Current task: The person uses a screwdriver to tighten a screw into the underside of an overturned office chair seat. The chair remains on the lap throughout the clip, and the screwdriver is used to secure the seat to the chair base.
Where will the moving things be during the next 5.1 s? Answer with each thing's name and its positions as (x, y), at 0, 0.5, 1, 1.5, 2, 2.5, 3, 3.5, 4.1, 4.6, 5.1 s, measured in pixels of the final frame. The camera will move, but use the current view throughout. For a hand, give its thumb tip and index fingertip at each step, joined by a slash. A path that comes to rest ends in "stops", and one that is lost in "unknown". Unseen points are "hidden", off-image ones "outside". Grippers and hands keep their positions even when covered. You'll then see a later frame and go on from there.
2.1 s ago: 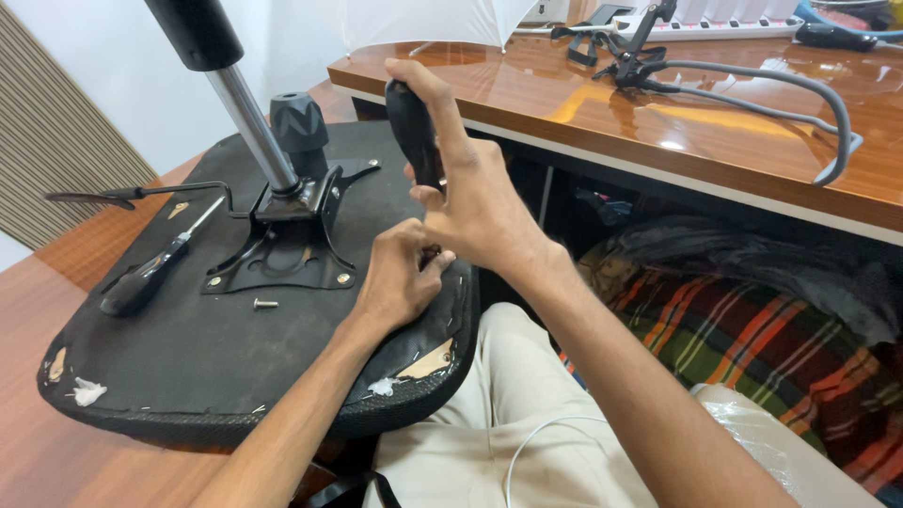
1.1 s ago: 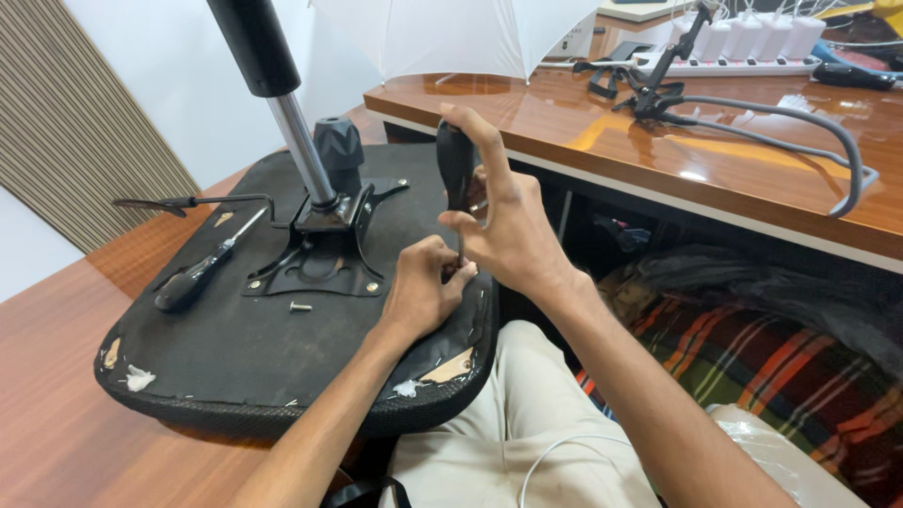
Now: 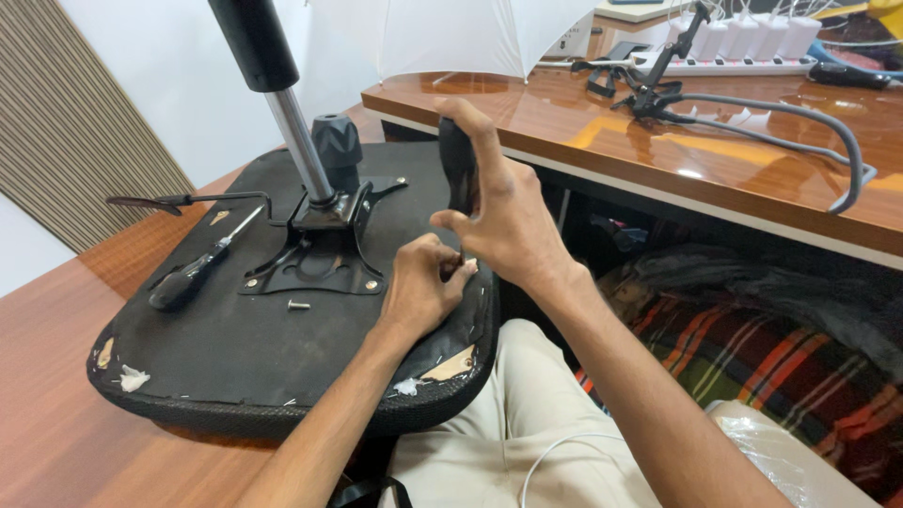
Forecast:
right hand: (439, 222)/(452, 97) (447, 212)/(441, 93) (435, 204)/(459, 84) (443, 208)/(442, 92) (459, 201)/(444, 88) (455, 209)/(454, 94) (434, 211)/(455, 91) (442, 211)/(442, 95) (450, 216)/(449, 98) (446, 217)/(465, 100) (442, 216)/(459, 100)

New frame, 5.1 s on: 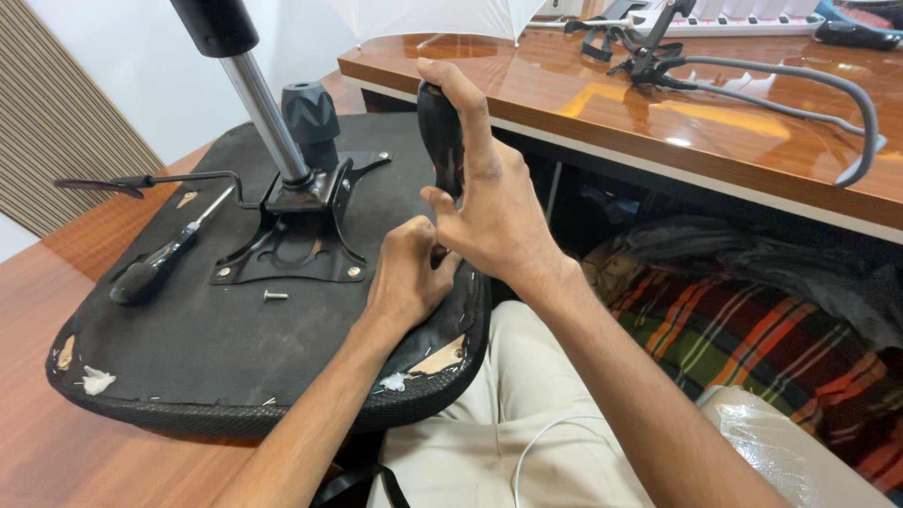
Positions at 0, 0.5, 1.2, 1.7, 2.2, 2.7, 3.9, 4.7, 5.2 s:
black-handled screwdriver: (444, 151) (442, 155) (431, 160) (446, 146) (443, 145) (457, 144) (434, 148) (422, 158) (448, 142)
right hand: (428, 197)/(443, 64) (424, 202)/(437, 69) (413, 200)/(419, 73) (450, 194)/(440, 53) (457, 190)/(442, 57) (453, 179)/(474, 62) (449, 190)/(428, 60) (439, 205)/(414, 78) (448, 185)/(454, 61)

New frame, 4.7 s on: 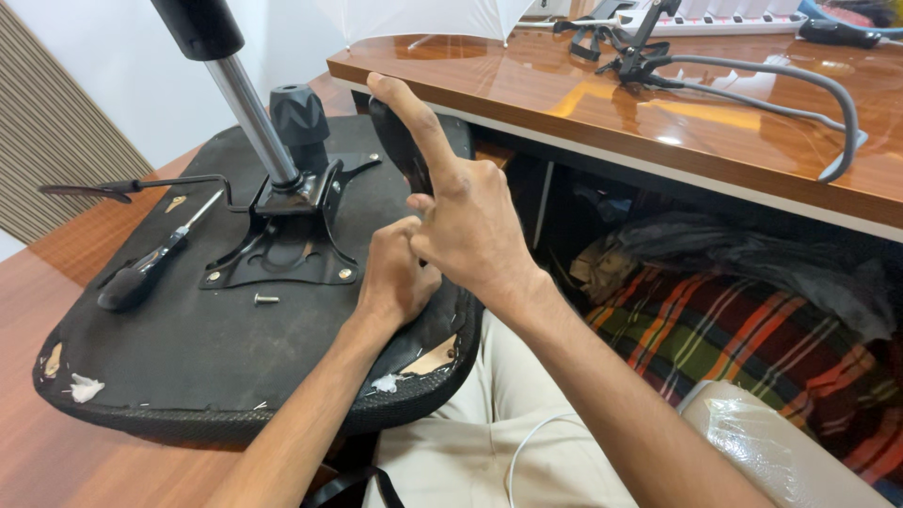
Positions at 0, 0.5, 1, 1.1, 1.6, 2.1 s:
black-handled screwdriver: (406, 158) (432, 141) (433, 146) (431, 146) (429, 152) (413, 162)
right hand: (426, 205)/(395, 78) (435, 184)/(434, 60) (438, 197)/(439, 73) (437, 193)/(436, 65) (436, 202)/(427, 73) (429, 217)/(406, 87)

